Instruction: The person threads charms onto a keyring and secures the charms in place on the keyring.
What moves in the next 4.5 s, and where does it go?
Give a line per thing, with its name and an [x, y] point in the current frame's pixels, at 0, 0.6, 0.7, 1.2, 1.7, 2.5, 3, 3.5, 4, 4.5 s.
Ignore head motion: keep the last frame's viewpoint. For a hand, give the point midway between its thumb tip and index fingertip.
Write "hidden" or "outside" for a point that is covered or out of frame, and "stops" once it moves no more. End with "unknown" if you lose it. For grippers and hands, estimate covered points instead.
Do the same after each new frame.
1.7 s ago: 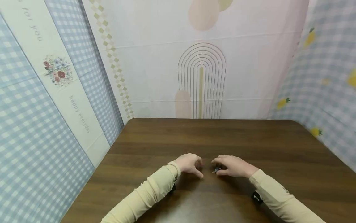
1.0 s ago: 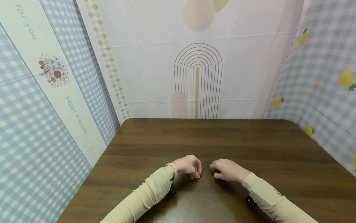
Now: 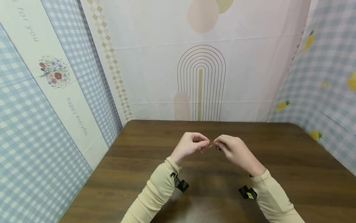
blue charm with short chain: [219, 148] [218, 149] hidden hidden hidden [216, 148] [216, 146] [213, 148] [219, 142] [220, 140]
right hand: [216, 145] [215, 147] [215, 146] [215, 146] [213, 148] [213, 144] [214, 141] [213, 144] [215, 140] [213, 138]

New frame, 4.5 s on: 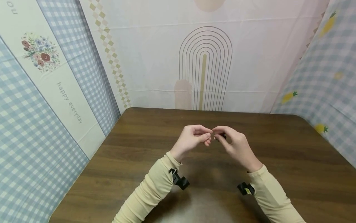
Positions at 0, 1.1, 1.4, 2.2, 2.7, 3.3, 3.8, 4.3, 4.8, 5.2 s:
metal keyring: [212, 136] [214, 137] [214, 135] [211, 137] [212, 137] [211, 139] [210, 143] [209, 141] [209, 140] [209, 144]
blue charm with short chain: [223, 136] [228, 140] [228, 139] [225, 144] [226, 143] [226, 143] [224, 146] stops
left hand: [213, 134] [215, 135] [213, 133] [211, 136] [213, 136] [211, 137] [211, 139] stops
right hand: [215, 134] [220, 138] [218, 136] [215, 138] [217, 139] [217, 139] [215, 142] [215, 141] [215, 140] [214, 143]

